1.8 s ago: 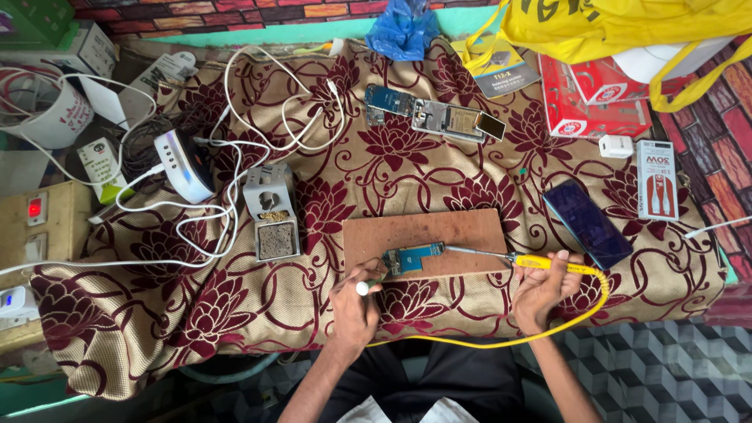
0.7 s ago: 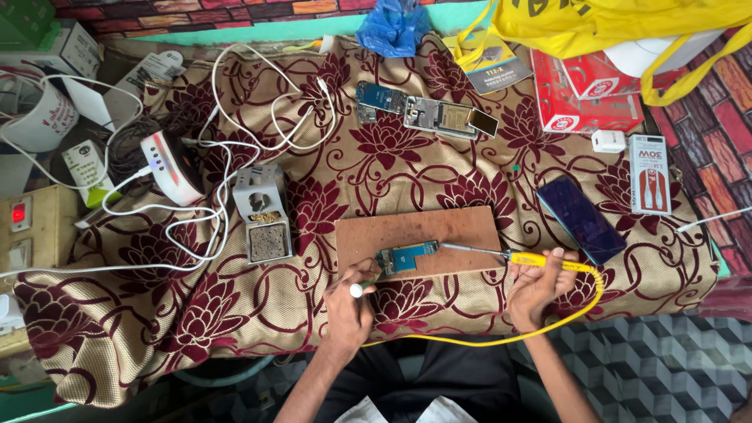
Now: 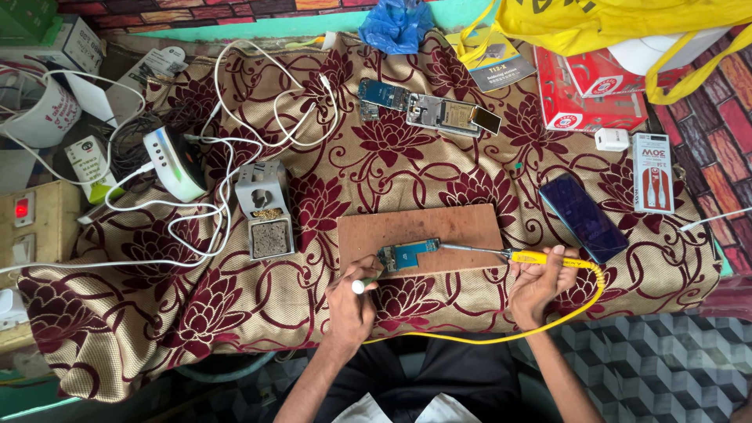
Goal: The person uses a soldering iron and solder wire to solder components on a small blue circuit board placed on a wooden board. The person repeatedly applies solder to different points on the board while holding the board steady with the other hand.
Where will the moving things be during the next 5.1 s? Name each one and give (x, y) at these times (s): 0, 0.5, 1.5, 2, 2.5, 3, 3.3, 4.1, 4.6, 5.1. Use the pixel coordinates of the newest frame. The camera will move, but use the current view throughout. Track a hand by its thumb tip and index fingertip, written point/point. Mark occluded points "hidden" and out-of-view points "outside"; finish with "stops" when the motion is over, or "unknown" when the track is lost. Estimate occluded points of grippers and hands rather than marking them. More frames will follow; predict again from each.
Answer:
yellow soldering iron: (525, 257) (525, 258) (525, 256) (526, 255) (525, 255) (526, 256) (522, 250) (534, 247) stops
small blue circuit board: (407, 254) (407, 254) (407, 255) (408, 254) (408, 254) (409, 254) (422, 252) (453, 260) stops
green screwdriver with white cap: (364, 284) (363, 287) (364, 285) (364, 284) (363, 285) (364, 286) (391, 295) (423, 281) (441, 248) (451, 239)
left hand: (361, 286)/(366, 271) (362, 283)/(367, 274) (360, 283)/(368, 273) (362, 285)/(367, 272) (361, 285)/(369, 272) (360, 291)/(368, 276) (379, 299)/(394, 284) (418, 287)/(423, 274) (427, 265)/(434, 246) (437, 252)/(448, 234)
right hand: (561, 248)/(550, 257) (563, 248)/(551, 252) (558, 247)/(549, 253) (563, 247)/(553, 254) (560, 247)/(551, 254) (558, 246)/(552, 253) (556, 247)/(551, 247) (575, 250)/(562, 250) stops

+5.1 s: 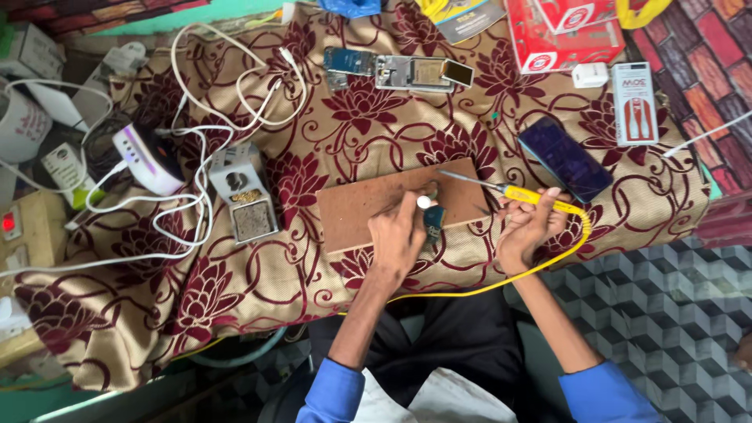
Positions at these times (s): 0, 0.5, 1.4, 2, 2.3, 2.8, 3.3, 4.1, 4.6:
yellow soldering iron: (518, 194) (516, 195) (509, 204) (498, 203) (497, 202) (496, 201) (495, 202) (500, 206) (501, 205)
small blue circuit board: (432, 219) (425, 216) (393, 222) (391, 215) stops
green screwdriver with white cap: (428, 197) (373, 222) (362, 240) (364, 245) (330, 237) (324, 241) (343, 243) (346, 248) (339, 237)
left hand: (416, 212)/(423, 193) (365, 239)/(371, 219) (351, 251)/(353, 236) (356, 253)/(357, 236) (327, 236)/(327, 225) (325, 242)/(322, 231) (343, 248)/(340, 235) (340, 249)/(343, 234) (335, 242)/(337, 228)
right hand: (558, 191)/(543, 192) (558, 193)/(540, 194) (548, 190)/(536, 195) (527, 192)/(523, 197) (526, 190)/(521, 195) (527, 188)/(520, 195) (525, 192)/(519, 197) (532, 191)/(523, 199) (531, 192)/(522, 200)

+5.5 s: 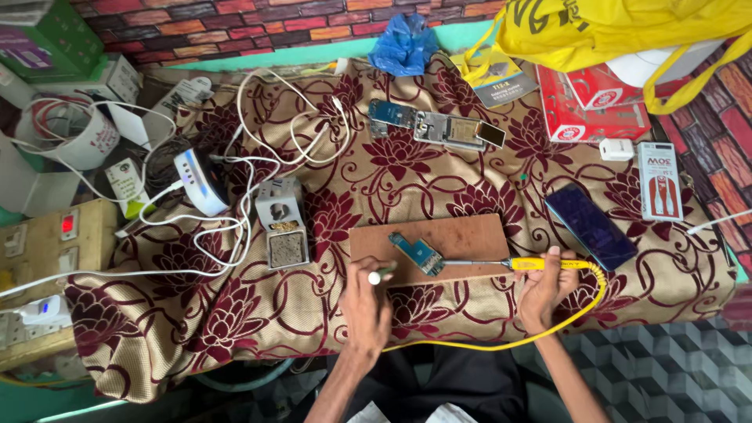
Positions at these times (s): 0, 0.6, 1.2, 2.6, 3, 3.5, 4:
green screwdriver with white cap: (382, 275) (379, 248) (354, 276) (366, 285) (358, 279) (364, 280) (369, 283)
left hand: (371, 285)/(381, 265) (370, 256)/(377, 239) (353, 280)/(358, 267) (363, 293)/(366, 274) (358, 281)/(360, 272) (358, 286)/(363, 268) (363, 289)/(366, 273)

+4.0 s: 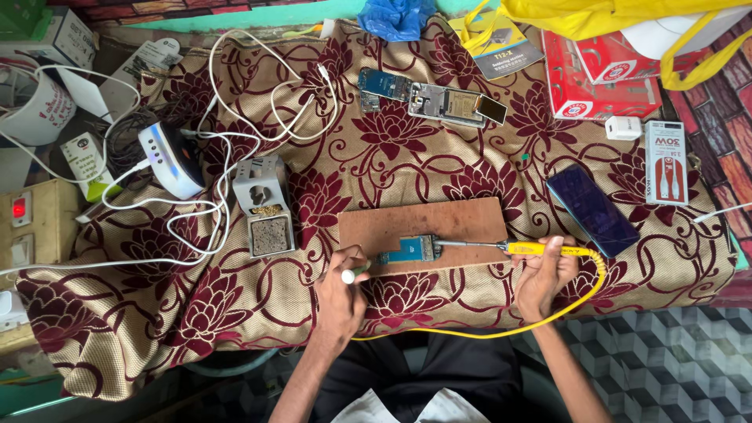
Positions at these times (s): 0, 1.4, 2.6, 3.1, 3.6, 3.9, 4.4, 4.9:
yellow soldering iron: (522, 248) (520, 249) (517, 243) (521, 246) (522, 245) (519, 248) (507, 258) (491, 266)
right hand: (559, 239)/(544, 243) (562, 244)/(551, 239) (554, 233)/(543, 237) (556, 236)/(549, 236) (559, 234)/(553, 242) (556, 236)/(553, 247) (538, 246)/(540, 255) (514, 259)/(522, 263)

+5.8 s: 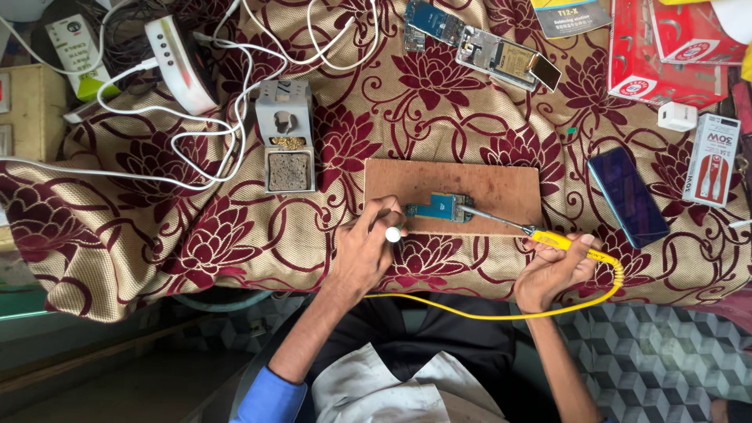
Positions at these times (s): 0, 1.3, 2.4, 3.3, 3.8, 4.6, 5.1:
right hand: (591, 239)/(578, 237) (587, 240)/(578, 238) (592, 233)/(575, 236) (597, 235)/(569, 231) (591, 228)/(566, 231) (598, 237)/(575, 237) (592, 224)/(577, 230)

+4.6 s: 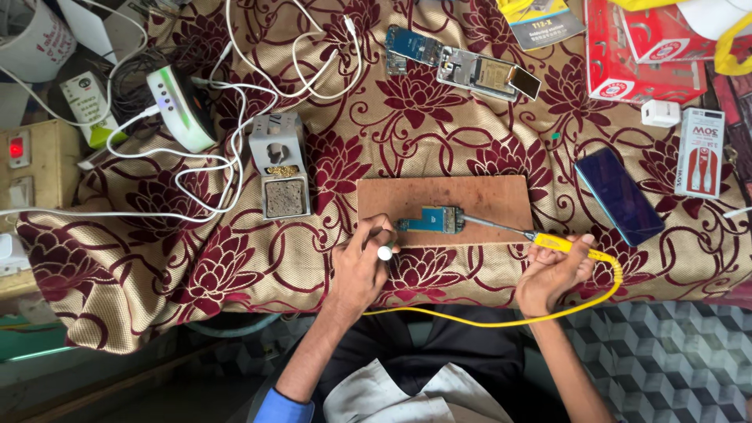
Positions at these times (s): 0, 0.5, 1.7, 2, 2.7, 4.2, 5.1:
yellow soldering iron: (546, 241) (546, 237) (547, 216) (548, 213) (549, 222) (536, 249) (537, 252)
green screwdriver with white cap: (388, 249) (388, 249) (384, 244) (384, 247) (385, 247) (380, 243) (371, 238)
left hand: (379, 249)/(388, 236) (380, 250)/(390, 235) (374, 246)/(384, 232) (374, 249)/(385, 234) (374, 249)/(386, 234) (372, 244)/(381, 232) (364, 245)/(375, 226)
right hand: (592, 241)/(570, 242) (584, 228)/(571, 235) (574, 201)/(569, 217) (588, 190)/(574, 218) (575, 207)/(576, 228) (561, 239)/(563, 262) (569, 248)/(557, 253)

